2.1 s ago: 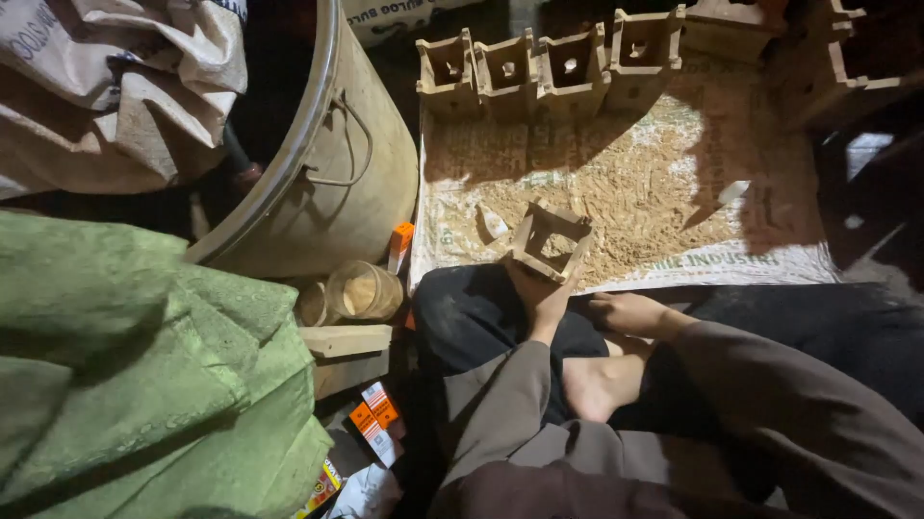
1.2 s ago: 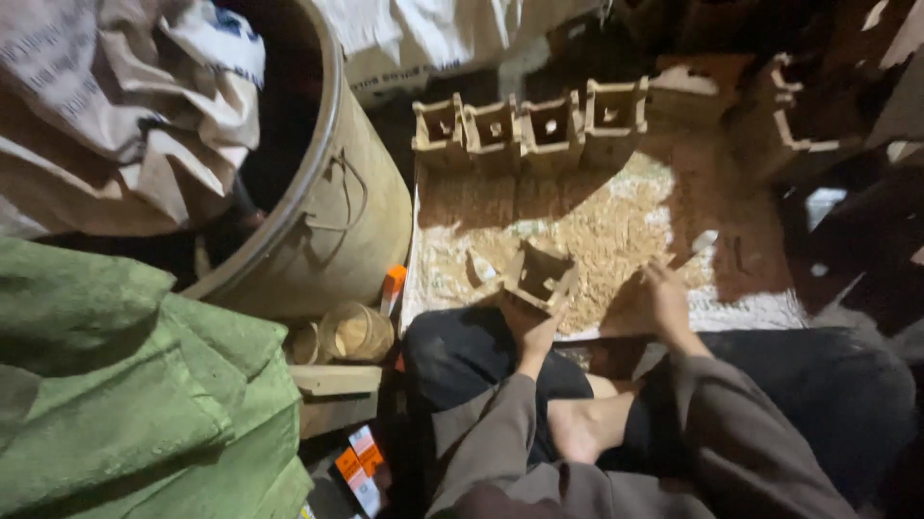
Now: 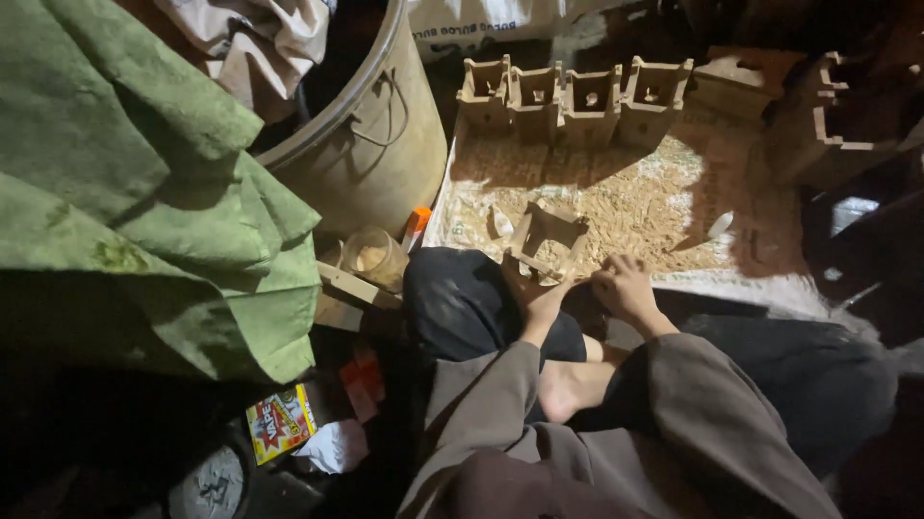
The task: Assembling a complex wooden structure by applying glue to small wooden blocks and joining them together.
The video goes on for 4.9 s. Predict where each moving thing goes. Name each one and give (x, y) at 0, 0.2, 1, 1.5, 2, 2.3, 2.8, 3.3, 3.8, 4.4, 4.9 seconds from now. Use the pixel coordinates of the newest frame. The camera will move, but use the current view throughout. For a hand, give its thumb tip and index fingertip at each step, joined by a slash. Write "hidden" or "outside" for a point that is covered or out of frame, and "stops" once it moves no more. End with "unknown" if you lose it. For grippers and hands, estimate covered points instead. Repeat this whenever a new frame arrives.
four-sided wooden box frame: (547, 242) (547, 248) (537, 245) (542, 232) (556, 214) (559, 212) (561, 217) (551, 197) (551, 220) (549, 230) (545, 221)
left hand: (572, 272)/(503, 248) (575, 276)/(511, 251) (573, 262)/(530, 248) (564, 260)/(536, 246) (572, 222)/(548, 227) (587, 230)/(556, 240) (544, 249)/(557, 203) (562, 203)/(545, 213) (530, 221)/(529, 224) (531, 220)/(536, 219) (528, 214)/(531, 214)
right hand: (595, 284)/(598, 283) (595, 277)/(599, 275) (577, 286)/(576, 281) (596, 275)/(594, 269) (601, 274)/(599, 270) (638, 257)/(634, 243) (630, 265)/(630, 263) (594, 282)/(590, 277) (604, 289)/(602, 276) (603, 238)/(594, 241) (625, 221)/(634, 197)

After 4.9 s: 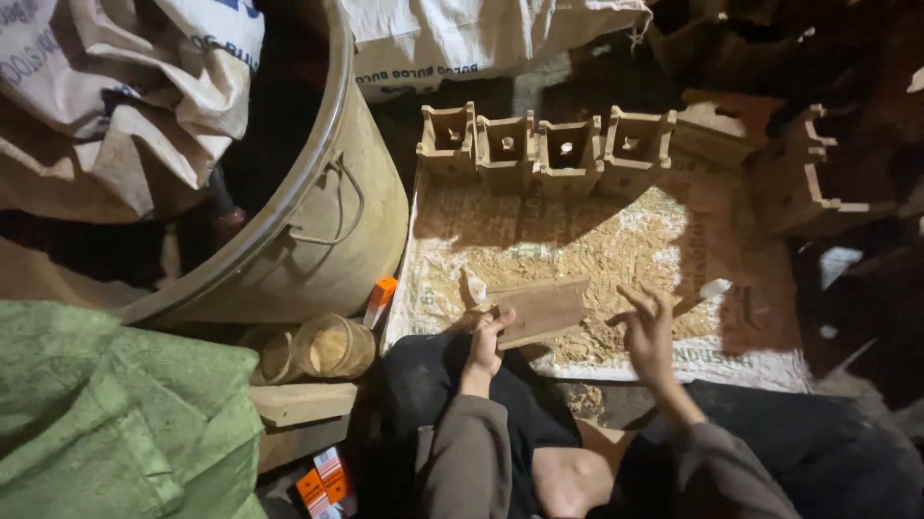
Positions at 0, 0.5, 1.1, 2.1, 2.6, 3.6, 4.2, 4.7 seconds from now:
four-sided wooden box frame: (539, 311) (548, 314) (554, 315) (539, 297) (545, 303) (562, 318) stops
left hand: (518, 305)/(520, 302) (523, 313)/(523, 314) (520, 316)/(519, 319) (519, 302)/(516, 301) (522, 306)/(520, 312) (532, 318)/(533, 318) (529, 320)/(526, 322) (522, 324)/(521, 320)
right hand: (632, 314)/(642, 289) (601, 320)/(602, 319) (605, 336)/(610, 324) (616, 342)/(618, 342) (622, 318)/(617, 317) (617, 322)/(613, 312) (585, 334)/(604, 327) (565, 336)/(593, 319)

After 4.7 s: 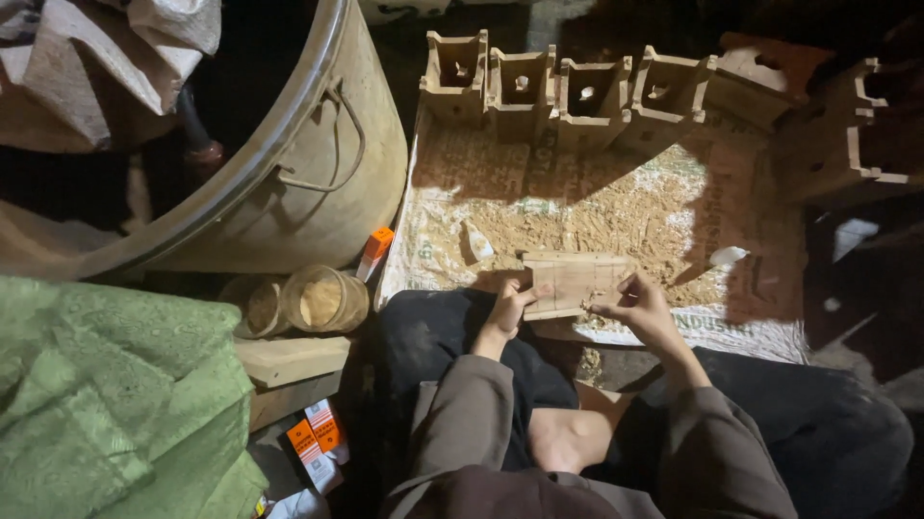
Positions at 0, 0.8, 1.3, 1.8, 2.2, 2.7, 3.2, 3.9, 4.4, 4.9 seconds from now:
four-sided wooden box frame: (579, 285) (579, 283) (566, 265) (566, 263) (561, 261) (563, 259) (558, 257) (570, 271) (580, 278) (584, 288)
left hand: (530, 287)/(528, 282) (559, 286)/(558, 273) (536, 274)/(533, 262) (538, 275)/(535, 263) (534, 270)/(530, 258) (534, 267)/(531, 255) (530, 266)/(526, 252) (550, 269)/(548, 261) (555, 276)/(556, 269) (541, 287)/(540, 276)
right hand: (583, 306)/(612, 289) (577, 306)/(617, 283) (677, 305)/(681, 296) (642, 316)/(647, 314) (628, 319)/(627, 314) (629, 311)/(628, 301) (610, 336)/(605, 326) (601, 291)/(601, 291) (585, 302)/(580, 306) (600, 320)/(614, 307)

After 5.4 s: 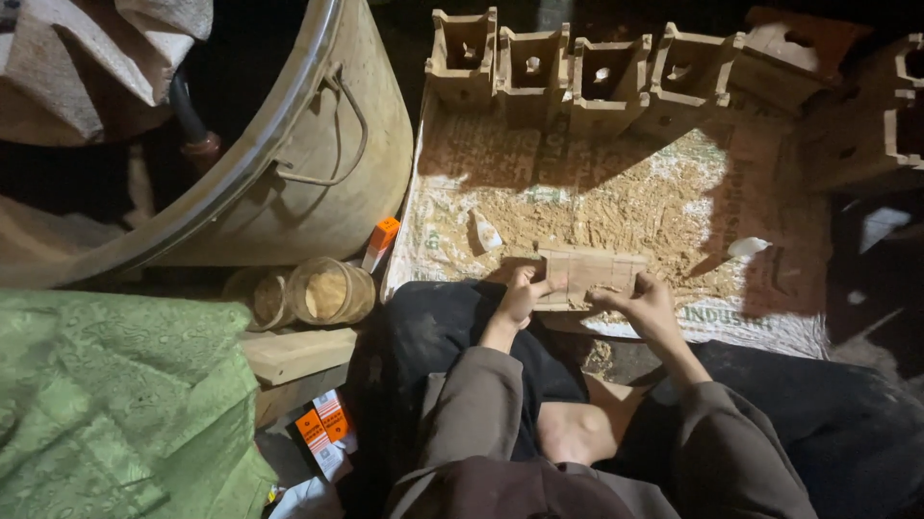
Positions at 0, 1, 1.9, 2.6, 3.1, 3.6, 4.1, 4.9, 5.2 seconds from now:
four-sided wooden box frame: (592, 280) (592, 276) (555, 248) (512, 230) (555, 244) (599, 269) (607, 274) (601, 279) (599, 277)
left hand: (556, 283)/(555, 272) (579, 279)/(575, 277) (538, 256)/(533, 255) (504, 242)/(496, 235) (538, 253)/(531, 256) (576, 265)/(561, 282) (579, 270)/(567, 289) (587, 263)/(568, 283) (584, 262)/(570, 280)
right hand: (570, 301)/(608, 298) (578, 307)/(611, 268) (654, 264)/(655, 267) (610, 332)/(603, 330) (644, 275)/(661, 279) (583, 301)/(585, 301) (587, 308)/(573, 310) (586, 295)/(601, 250) (576, 304)/(601, 245)

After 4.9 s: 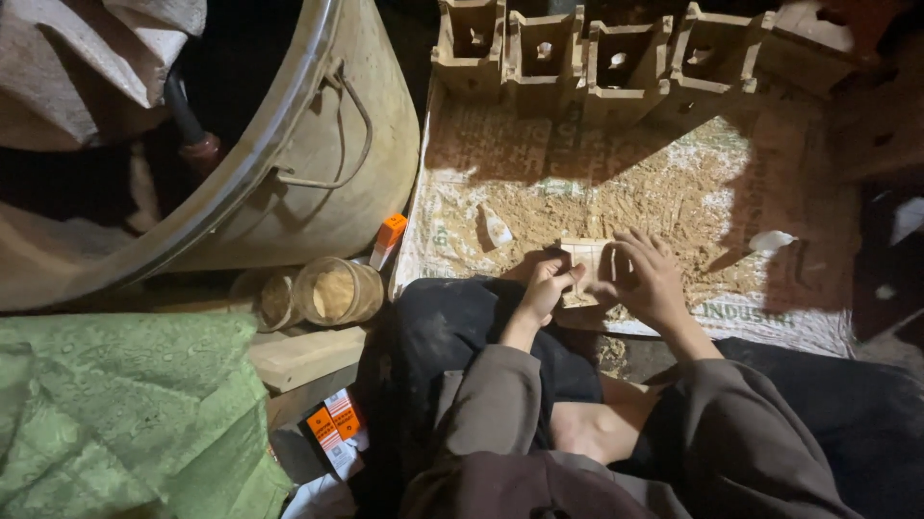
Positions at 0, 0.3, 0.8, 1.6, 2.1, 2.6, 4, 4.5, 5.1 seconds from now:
four-sided wooden box frame: (611, 272) (609, 271) (609, 271) (608, 266) (610, 264) (610, 262) (552, 242) (564, 240) (565, 237)
left hand: (596, 257)/(576, 278) (593, 255)/(579, 274) (594, 254)/(581, 274) (603, 290)/(591, 264) (581, 288)/(565, 243) (574, 278)/(562, 243) (577, 279)/(574, 287) (584, 272)/(580, 284) (588, 270)/(596, 284)
right hand: (595, 289)/(611, 242) (584, 298)/(610, 237) (583, 293)/(610, 239) (594, 267)/(612, 234) (605, 265)/(618, 241) (692, 247)/(704, 235) (597, 280)/(604, 284) (613, 269)/(612, 264) (602, 282)/(614, 267)

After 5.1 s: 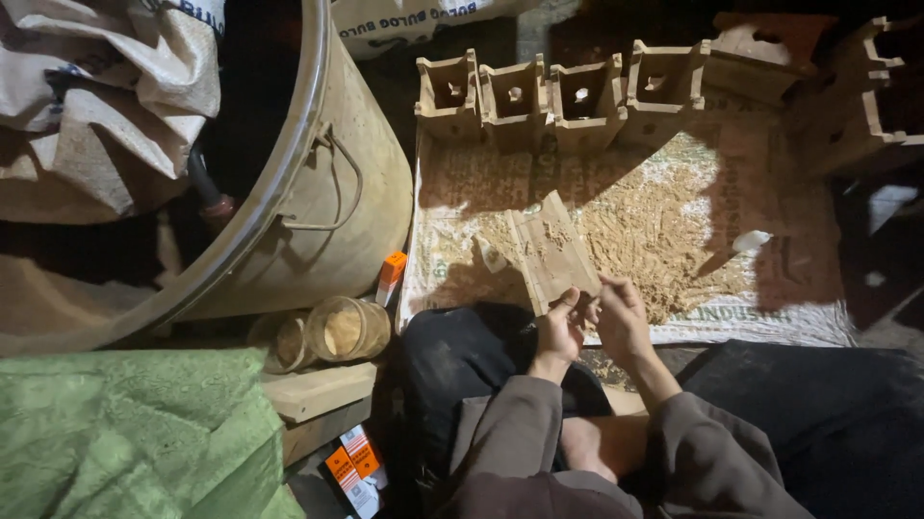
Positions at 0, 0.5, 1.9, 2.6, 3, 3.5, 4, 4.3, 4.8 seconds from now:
four-sided wooden box frame: (552, 255) (553, 251) (584, 268) (561, 252) (578, 275) (587, 300) stops
left hand: (578, 284)/(586, 297) (579, 286)/(585, 294) (596, 320)/(588, 295) (568, 278)/(563, 303) (547, 288)/(550, 278) (558, 297)/(553, 303) stops
right hand: (591, 294)/(600, 278) (585, 302)/(598, 282) (602, 246)/(604, 254) (631, 331)/(613, 326) (640, 314)/(640, 308) (634, 280)/(644, 276) (637, 287)/(630, 287) (639, 292)/(624, 271) (631, 281)/(633, 285)

